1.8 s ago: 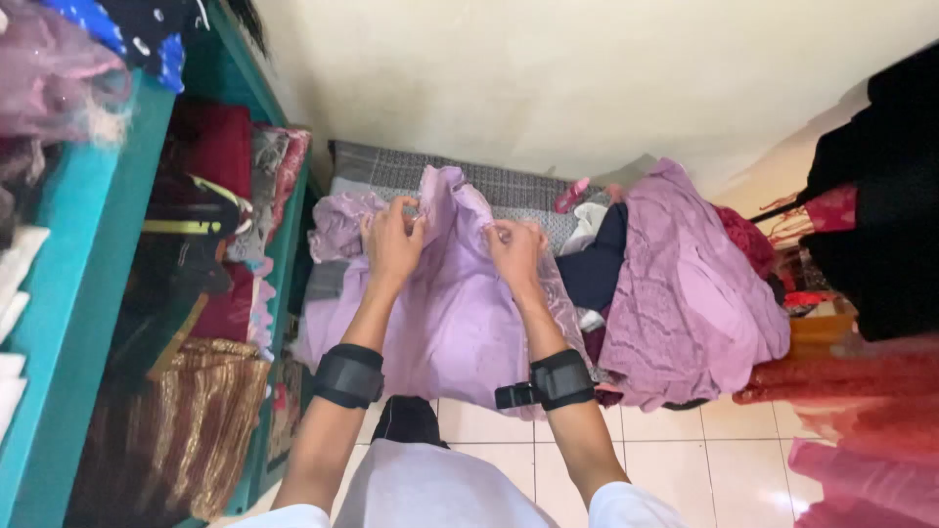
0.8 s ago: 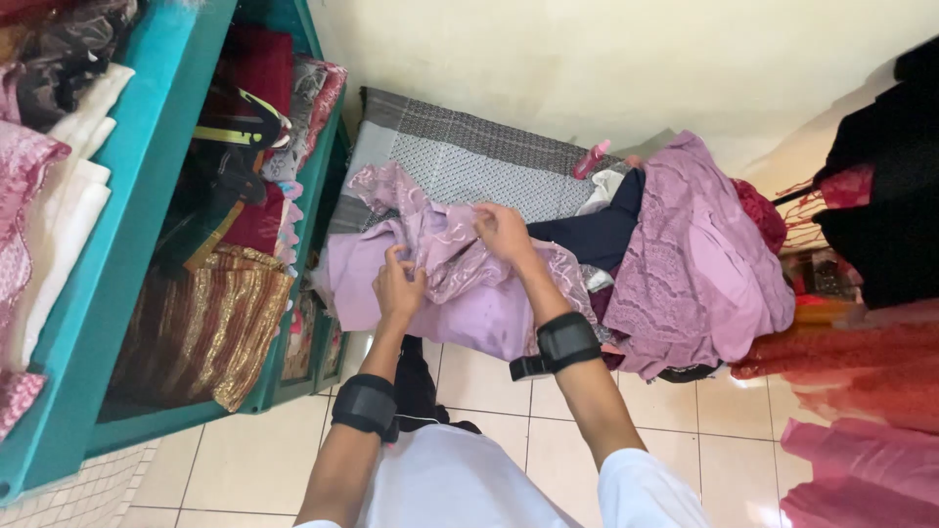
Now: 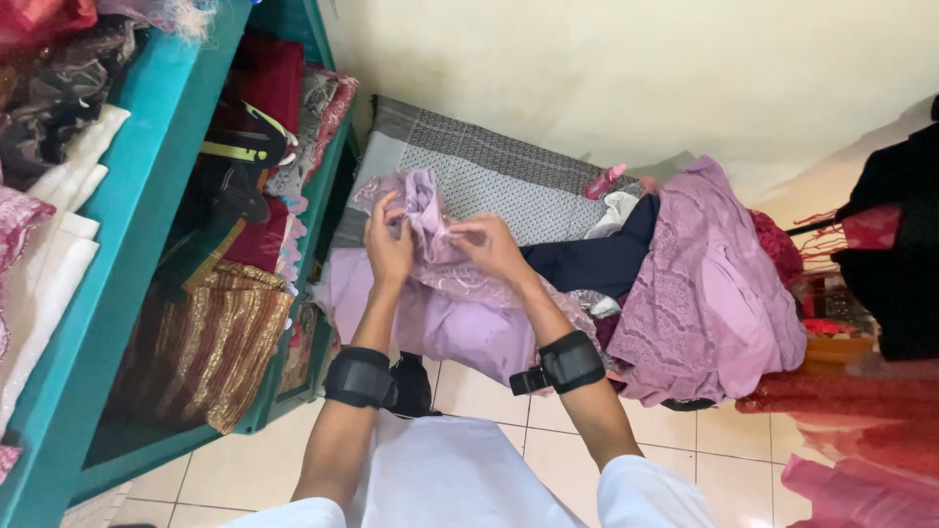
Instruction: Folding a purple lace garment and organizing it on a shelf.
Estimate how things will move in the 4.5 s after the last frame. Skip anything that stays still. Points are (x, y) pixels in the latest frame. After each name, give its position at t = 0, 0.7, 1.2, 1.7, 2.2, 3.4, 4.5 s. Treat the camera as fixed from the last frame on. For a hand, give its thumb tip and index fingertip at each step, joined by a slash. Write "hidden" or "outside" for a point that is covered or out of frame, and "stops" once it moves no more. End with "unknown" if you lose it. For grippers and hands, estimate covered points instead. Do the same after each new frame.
purple lace garment: (445, 279) (461, 288) (469, 278) (458, 270) (431, 322) outside outside
left hand: (406, 223)/(394, 195) (438, 227)/(436, 188) (458, 193)/(455, 150) (388, 166)/(381, 141) (308, 202)/(292, 187) (264, 493)/(234, 483) outside
right hand: (457, 241)/(452, 227) (468, 222)/(450, 182) (474, 208)/(463, 185) (555, 186)/(568, 172) (549, 279)/(551, 261) (650, 523)/(653, 519) outside

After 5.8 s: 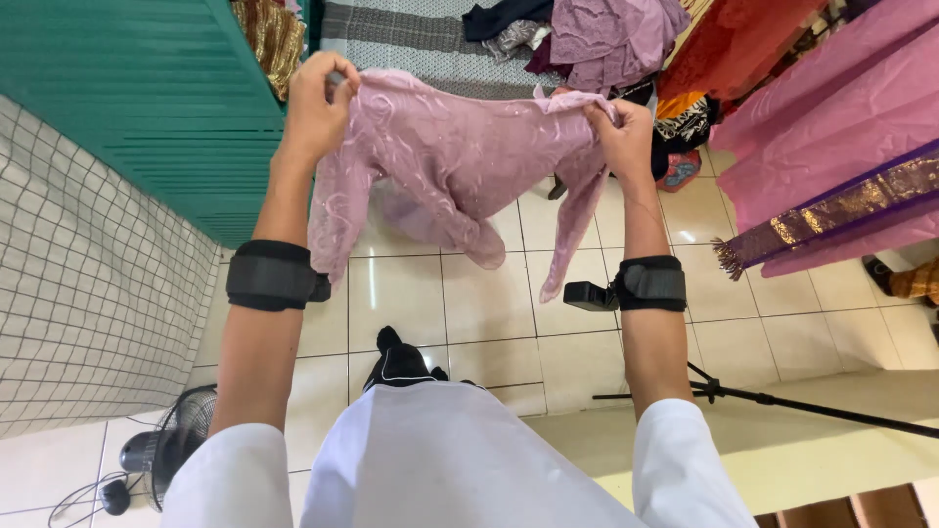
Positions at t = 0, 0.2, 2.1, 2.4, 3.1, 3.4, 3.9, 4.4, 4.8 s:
purple lace garment: (455, 154) (464, 137) outside outside outside outside outside (429, 19) (429, 14)
left hand: (344, 85)/(352, 83) (337, 52)/(346, 51) unknown
right hand: (588, 110)/(590, 120) (602, 84)/(603, 90) outside outside outside outside outside (496, 26)/(505, 23) (507, 29)/(518, 26)

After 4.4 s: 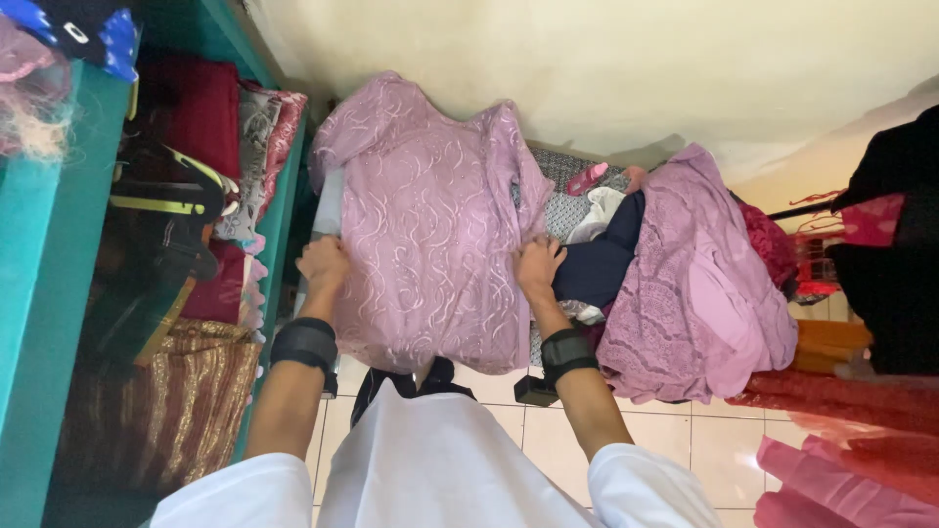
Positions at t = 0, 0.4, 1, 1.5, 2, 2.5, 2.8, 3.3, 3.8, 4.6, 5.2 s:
purple lace garment: (430, 232) (430, 235) (437, 237) (453, 242) (448, 232) (441, 239) (443, 241) (439, 242) (429, 241) stops
small pink spray bottle: (585, 177) (585, 177) (585, 177) (585, 177) (585, 177) (585, 177) (585, 177) (585, 177) (585, 177) (585, 177) (606, 182)
left hand: (346, 249)/(337, 245) (332, 257)/(326, 258) (343, 266)/(331, 249) (384, 208)/(373, 186) (382, 163)/(364, 140) (368, 134)/(367, 126) (398, 209)/(387, 176) (386, 262)/(371, 221) (384, 275)/(367, 237) (380, 281)/(364, 241) (391, 268)/(369, 244)
right hand: (511, 254)/(525, 247) (524, 268)/(539, 262) (553, 209)/(564, 205) (581, 211)/(599, 190) (514, 181)/(527, 161) (502, 192)/(520, 162) (491, 233)/(509, 203) (491, 266)/(512, 237) (463, 234)/(481, 202) (544, 211)/(570, 186) (591, 184)/(598, 181)

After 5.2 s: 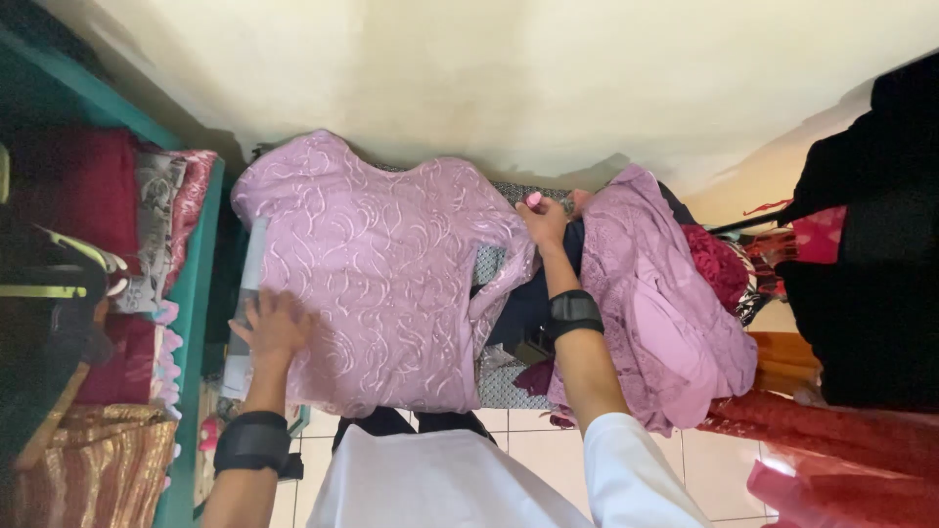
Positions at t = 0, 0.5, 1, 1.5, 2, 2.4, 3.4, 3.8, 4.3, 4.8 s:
small pink spray bottle: (533, 201) (537, 174) (468, 237) (406, 309) (364, 333) (343, 347) (348, 342) (380, 337) (432, 352) (431, 386)
left hand: (310, 315)/(286, 291) (326, 300)/(296, 273) (400, 251)/(382, 211) (369, 288)/(374, 264) (329, 316)/(329, 306) (319, 343)/(310, 323) (305, 349)/(294, 324) (258, 348)/(248, 349) (221, 356)/(227, 356) (207, 391)/(208, 377)
right hand: (518, 205)/(527, 200) (547, 179)/(549, 171) (483, 230)/(481, 201) (406, 298)/(403, 262) (343, 345)/(360, 296) (325, 359)/(339, 310) (323, 355)/(344, 309) (349, 343)/(383, 295) (404, 369)/(435, 330) (406, 397)/(446, 360)

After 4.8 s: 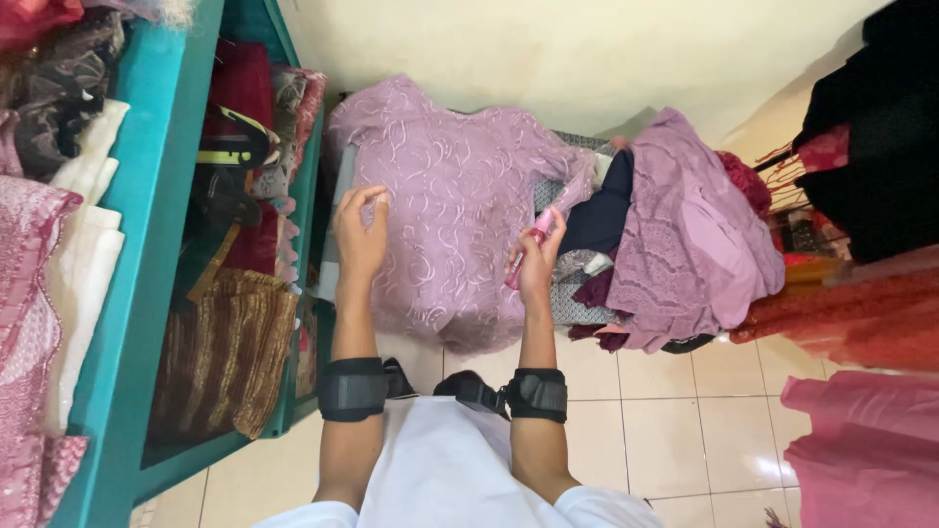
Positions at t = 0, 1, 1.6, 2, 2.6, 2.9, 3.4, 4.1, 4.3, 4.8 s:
small pink spray bottle: (531, 245) (552, 296) (540, 321) (538, 327) (535, 328) (528, 322) (499, 320) (480, 315) (477, 312) (456, 307)
left hand: (382, 197)/(381, 189) (392, 291)/(389, 277) (395, 305)/(391, 290) (391, 302)/(386, 288) (384, 304)/(379, 290) (378, 305)/(375, 290) (371, 307)/(366, 294) (353, 307)/(349, 292) (350, 304)/(346, 290) (345, 298)/(340, 286)
right hand: (523, 234)/(555, 206) (546, 292)/(557, 276) (531, 321)/(551, 293) (531, 330)/(549, 302) (527, 330)/(546, 303) (520, 327)/(538, 298) (493, 324)/(504, 293) (473, 319)/(483, 285) (470, 316)/(477, 283) (452, 315)/(455, 279)

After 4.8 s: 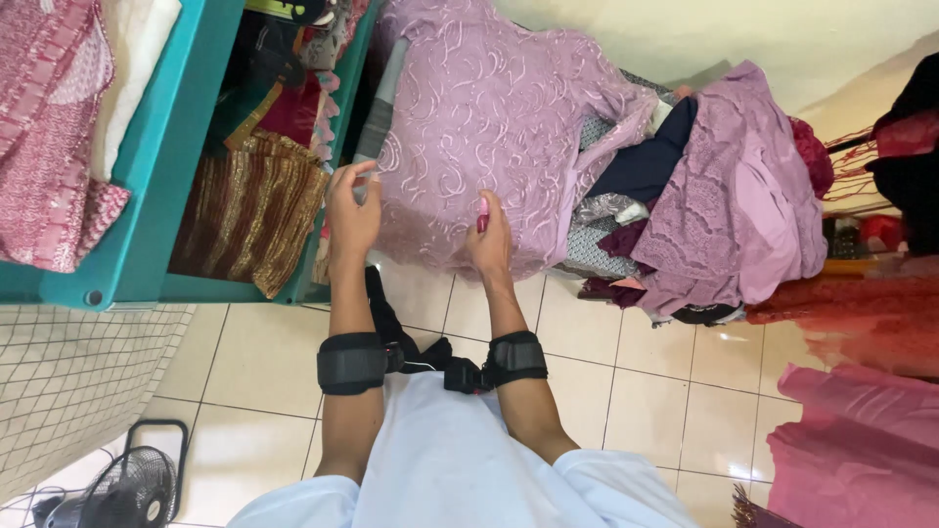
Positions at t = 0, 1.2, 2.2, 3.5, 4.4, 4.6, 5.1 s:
small pink spray bottle: (483, 220) (450, 155) (562, 160) (684, 102) (663, 52) (655, 45) (632, 39)
left hand: (376, 178)/(373, 165) (381, 89)/(378, 76) (454, 87)/(452, 73) (494, 69)/(491, 55) (487, 65)/(483, 51) (482, 65)/(478, 50) (475, 60)/(469, 47)
right hand: (478, 228)/(487, 190) (446, 167)/(448, 123) (558, 167)/(566, 129) (676, 107)/(693, 69) (661, 59)/(669, 16) (654, 53)/(658, 8) (627, 46)/outside

